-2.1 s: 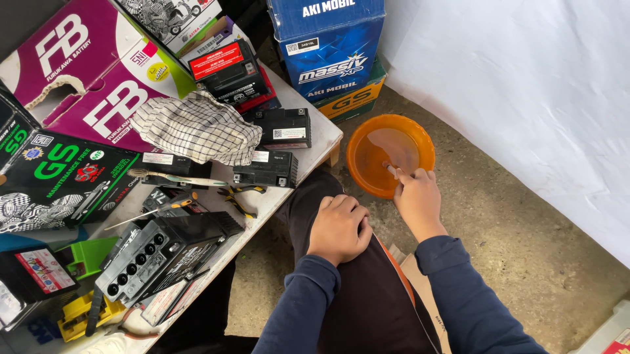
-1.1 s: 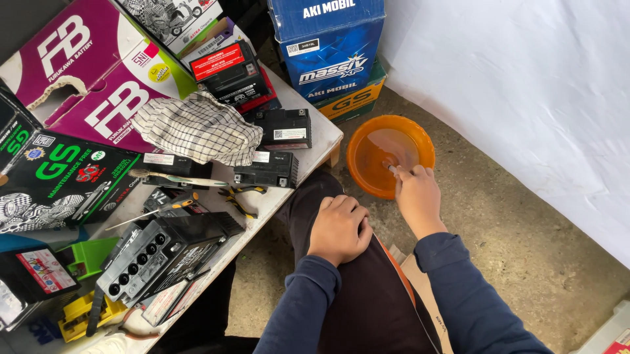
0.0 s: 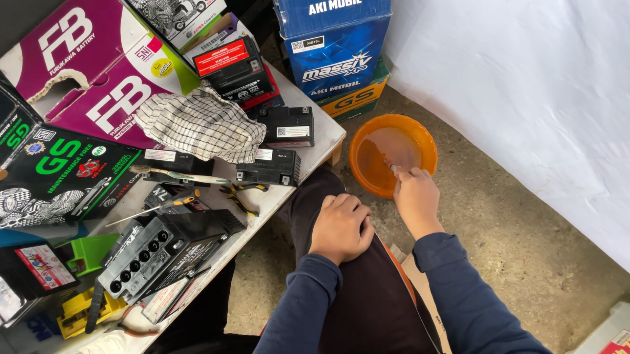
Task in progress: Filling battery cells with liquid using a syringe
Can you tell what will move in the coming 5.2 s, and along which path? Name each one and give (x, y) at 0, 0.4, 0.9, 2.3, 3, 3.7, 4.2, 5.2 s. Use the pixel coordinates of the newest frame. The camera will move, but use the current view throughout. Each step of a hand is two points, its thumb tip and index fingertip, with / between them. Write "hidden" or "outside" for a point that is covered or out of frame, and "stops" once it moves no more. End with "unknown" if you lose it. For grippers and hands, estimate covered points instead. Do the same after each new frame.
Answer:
clear plastic syringe: (396, 170) (397, 171) (397, 171) (398, 172) (399, 172) (387, 169) (360, 186) (195, 327)
left hand: (367, 218)/(368, 218) (366, 217)/(367, 217) (366, 218)/(366, 217) (366, 218)/(366, 218) (364, 218)/(364, 218) (362, 219)/(365, 215) (325, 245)/(328, 234) (208, 332)/(150, 323)
right hand: (400, 176)/(398, 174) (401, 182)/(397, 175) (402, 186)/(397, 173) (402, 185)/(402, 176) (407, 172)/(408, 168) (395, 174)/(395, 166) (373, 190)/(369, 178) (197, 339)/(186, 328)

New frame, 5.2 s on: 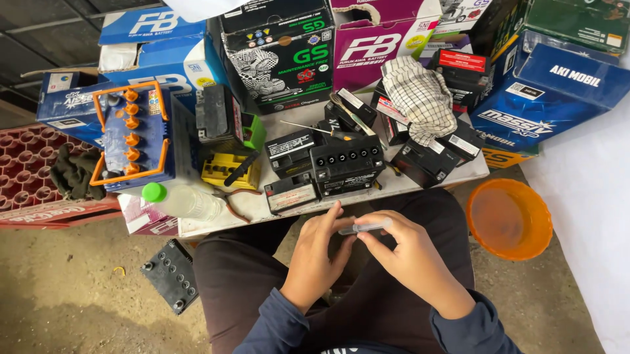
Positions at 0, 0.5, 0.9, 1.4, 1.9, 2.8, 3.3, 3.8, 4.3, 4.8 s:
clear plastic syringe: (366, 227) (400, 150) (375, 122) (370, 119) (367, 122) (359, 126) stops
left hand: (352, 239)/(338, 202) (314, 192)/(307, 165) (309, 126)/(309, 112) (323, 106)/(331, 101) (320, 107)/(331, 103) (321, 110)/(332, 107) (320, 112)/(334, 108) stops
right hand: (362, 237)/(359, 223) (391, 161)/(389, 140) (368, 129)/(364, 111) (365, 128)/(360, 108) (363, 131)/(356, 113) (354, 138)/(345, 121) (379, 145)/(358, 102) (379, 150)/(360, 99) (358, 147)/(361, 99) (359, 145)/(362, 97)

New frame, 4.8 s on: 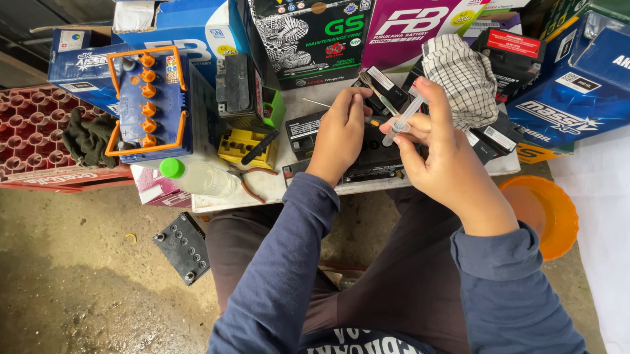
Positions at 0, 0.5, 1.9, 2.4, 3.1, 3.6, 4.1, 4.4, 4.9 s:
right hand: (401, 139)/(414, 86) (401, 140)/(414, 87) (401, 140)/(409, 86) (401, 140)/(407, 88) (402, 139)/(406, 89) (402, 139)/(404, 90) (403, 139)/(404, 93) stops

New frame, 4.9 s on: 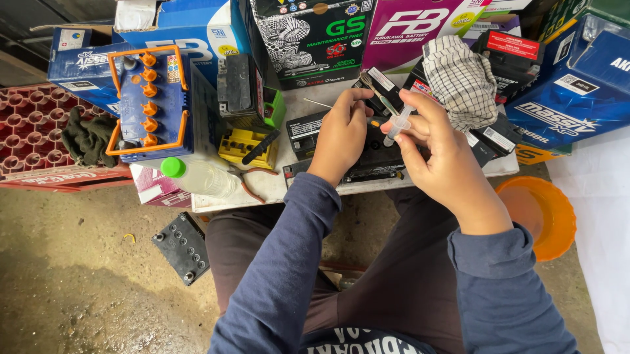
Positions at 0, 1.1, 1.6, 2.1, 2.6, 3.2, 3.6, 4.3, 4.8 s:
right hand: (403, 137)/(402, 94) (401, 138)/(399, 98) (401, 138)/(397, 100) (400, 138)/(396, 100) (399, 138)/(393, 102) (398, 138)/(392, 104) (398, 138)/(390, 105) (397, 139)/(392, 108) (399, 141)/(386, 112)

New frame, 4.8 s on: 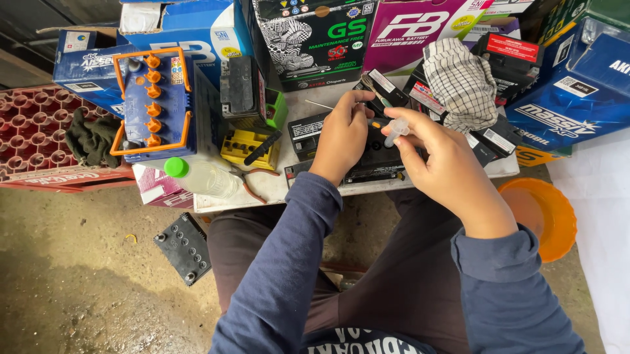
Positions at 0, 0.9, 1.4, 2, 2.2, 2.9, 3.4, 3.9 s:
clear plastic syringe: (395, 131) (407, 131) (416, 161) (456, 186) (479, 200) (506, 229) (531, 236) (522, 227)
left hand: (358, 109)/(374, 98) (355, 114)/(373, 99) (356, 110)/(370, 100) (361, 104)/(371, 94) (364, 100)/(376, 89) (508, 254)/(519, 249) (510, 260)/(507, 254) (508, 255)/(504, 253)
right hand: (400, 142)/(387, 113) (404, 139)/(405, 107) (415, 165)/(420, 147) (456, 200)/(455, 185) (483, 215)/(475, 195) (506, 240)/(514, 227) (533, 250)/(541, 244) (522, 234)/(526, 233)

